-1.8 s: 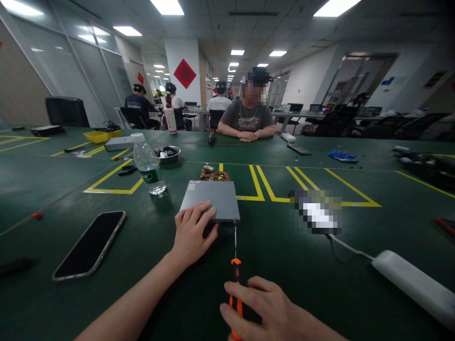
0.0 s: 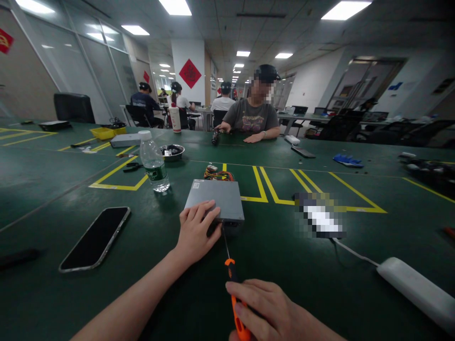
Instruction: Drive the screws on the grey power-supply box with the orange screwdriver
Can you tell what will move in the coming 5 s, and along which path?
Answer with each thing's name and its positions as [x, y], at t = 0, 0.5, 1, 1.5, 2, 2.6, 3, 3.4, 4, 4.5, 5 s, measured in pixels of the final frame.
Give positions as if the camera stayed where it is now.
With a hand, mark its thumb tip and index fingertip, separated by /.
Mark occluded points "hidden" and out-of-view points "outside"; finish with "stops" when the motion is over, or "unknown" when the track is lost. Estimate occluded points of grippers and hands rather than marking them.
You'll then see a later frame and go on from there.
orange and black screwdriver: [232, 276] [228, 275] [225, 275] [224, 275] [224, 275] [224, 275] [223, 274] [226, 275] stops
right hand: [239, 336]/[234, 311] [230, 336]/[219, 315] [221, 339]/[212, 315] [224, 338]/[213, 316] [223, 334]/[213, 316] [227, 322]/[221, 315] [224, 338]/[211, 316] outside/[226, 315] [232, 338]/[225, 309] [231, 339]/[227, 310] outside/[224, 307]

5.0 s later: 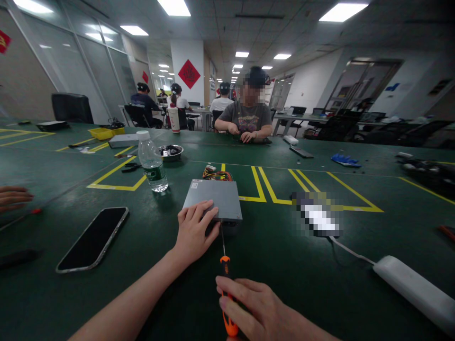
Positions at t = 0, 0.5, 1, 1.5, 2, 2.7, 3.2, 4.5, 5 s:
orange and black screwdriver: [227, 273] [225, 273] [229, 273] [250, 272] [250, 271] [250, 272] [243, 272] [240, 277] [253, 276]
right hand: outside/[221, 306] outside/[221, 305] [230, 338]/[230, 307] [259, 329]/[254, 303] [257, 326]/[255, 301] [260, 331]/[254, 305] [251, 317]/[245, 308] [238, 329]/[229, 310] [255, 310]/[249, 278]

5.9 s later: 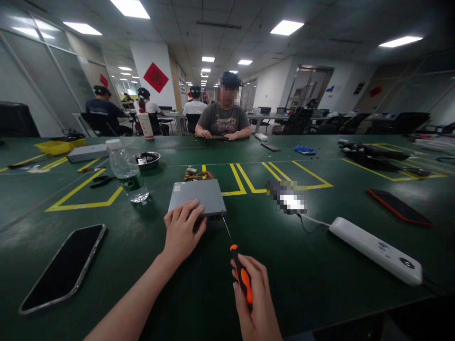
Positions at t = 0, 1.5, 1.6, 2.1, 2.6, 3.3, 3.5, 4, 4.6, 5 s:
orange and black screwdriver: [237, 259] [228, 260] [228, 259] [231, 257] [230, 257] [229, 257] [231, 257] [229, 257] stops
right hand: [243, 281]/[240, 257] [224, 322]/[229, 288] [227, 323]/[227, 288] [237, 312]/[230, 287] [232, 313]/[229, 284] [234, 302]/[222, 286] [231, 301]/[233, 286] [234, 305]/[232, 283] [231, 309]/[230, 285] [227, 306]/[228, 286]

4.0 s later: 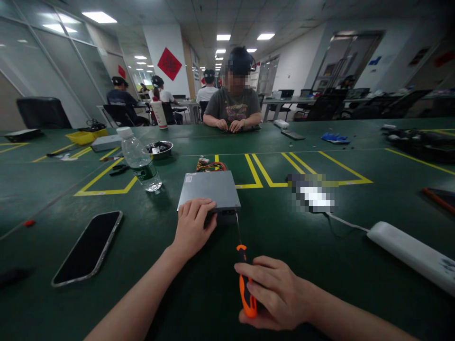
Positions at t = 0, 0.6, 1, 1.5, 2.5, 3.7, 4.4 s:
orange and black screwdriver: [243, 260] [241, 260] [241, 260] [232, 262] [230, 261] [224, 261] [222, 261]
right hand: [248, 318]/[245, 290] [244, 321]/[243, 291] [240, 315]/[241, 291] [237, 318]/[235, 294] [234, 319]/[232, 295] [226, 331]/[221, 296] [221, 325]/[221, 303]

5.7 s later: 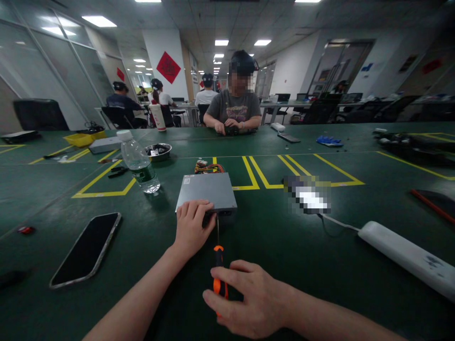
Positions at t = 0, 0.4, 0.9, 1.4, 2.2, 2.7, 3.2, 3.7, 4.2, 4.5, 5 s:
orange and black screwdriver: [220, 260] [221, 260] [221, 261] [223, 259] [225, 259] [226, 260] [237, 261] [248, 256] [245, 255] stops
right hand: [222, 317]/[210, 294] [221, 324]/[217, 294] [216, 326]/[221, 301] [221, 313]/[227, 294] [227, 323]/[218, 282] [229, 327]/[219, 283] [246, 329]/[238, 284] [255, 313]/[248, 275] [242, 313]/[240, 278] [255, 316]/[236, 280] [252, 317]/[236, 278]

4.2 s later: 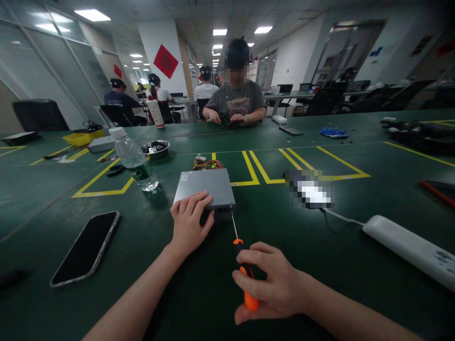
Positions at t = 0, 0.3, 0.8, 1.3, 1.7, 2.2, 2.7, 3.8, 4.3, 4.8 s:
right hand: [238, 314]/[236, 277] [250, 318]/[232, 280] [248, 318]/[231, 278] [249, 315]/[230, 283] [239, 320]/[236, 286] [234, 316]/[229, 285] [234, 316]/[229, 283] [240, 317]/[226, 284] [238, 319]/[226, 285] [236, 317]/[224, 284]

